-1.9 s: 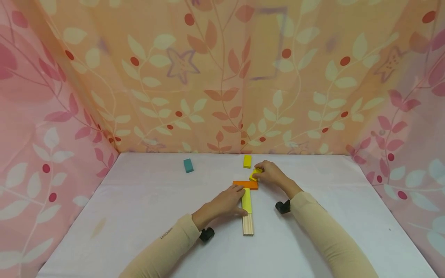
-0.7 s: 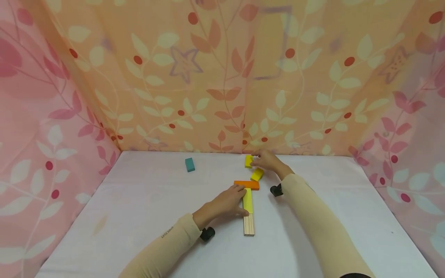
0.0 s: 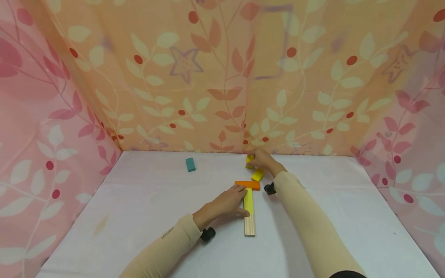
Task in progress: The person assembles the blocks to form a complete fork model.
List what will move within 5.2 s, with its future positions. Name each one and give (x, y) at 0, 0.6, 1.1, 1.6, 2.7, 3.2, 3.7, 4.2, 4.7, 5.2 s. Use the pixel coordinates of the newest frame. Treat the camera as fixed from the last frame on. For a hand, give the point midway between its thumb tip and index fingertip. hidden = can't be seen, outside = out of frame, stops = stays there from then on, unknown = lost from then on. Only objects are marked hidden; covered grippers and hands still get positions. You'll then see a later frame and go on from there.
short yellow block: (250, 161) (250, 162) (249, 162) (249, 163) (247, 169) (247, 170) (247, 173) stops
right hand: (245, 160) (245, 161) (245, 162) (244, 162) (243, 169) (243, 172) (242, 174) unknown

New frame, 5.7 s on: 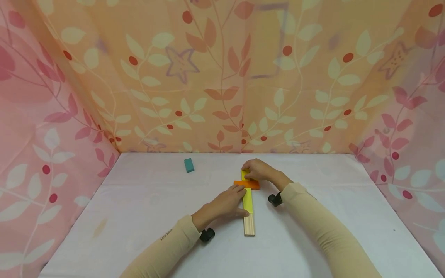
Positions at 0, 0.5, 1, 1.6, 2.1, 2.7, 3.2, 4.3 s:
right hand: (243, 175) (242, 174) (248, 167) (258, 168) (260, 175) (255, 186) (252, 200) (247, 204)

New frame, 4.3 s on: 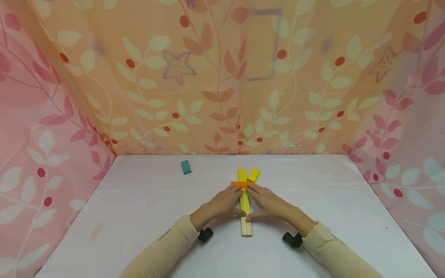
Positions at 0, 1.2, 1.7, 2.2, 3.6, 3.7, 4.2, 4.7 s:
left hand: (244, 205) (244, 204) (242, 203) (227, 182) (187, 163) (187, 164) stops

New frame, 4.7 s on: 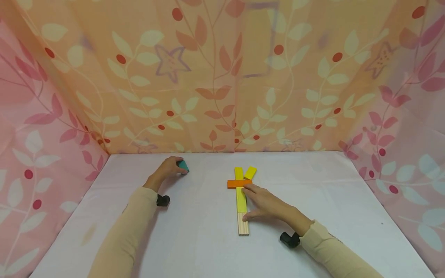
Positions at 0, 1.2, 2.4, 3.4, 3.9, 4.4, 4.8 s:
teal block: (184, 166) (203, 169) (222, 170) (229, 171) stops
left hand: (183, 166) (204, 169) (223, 170) (229, 172) stops

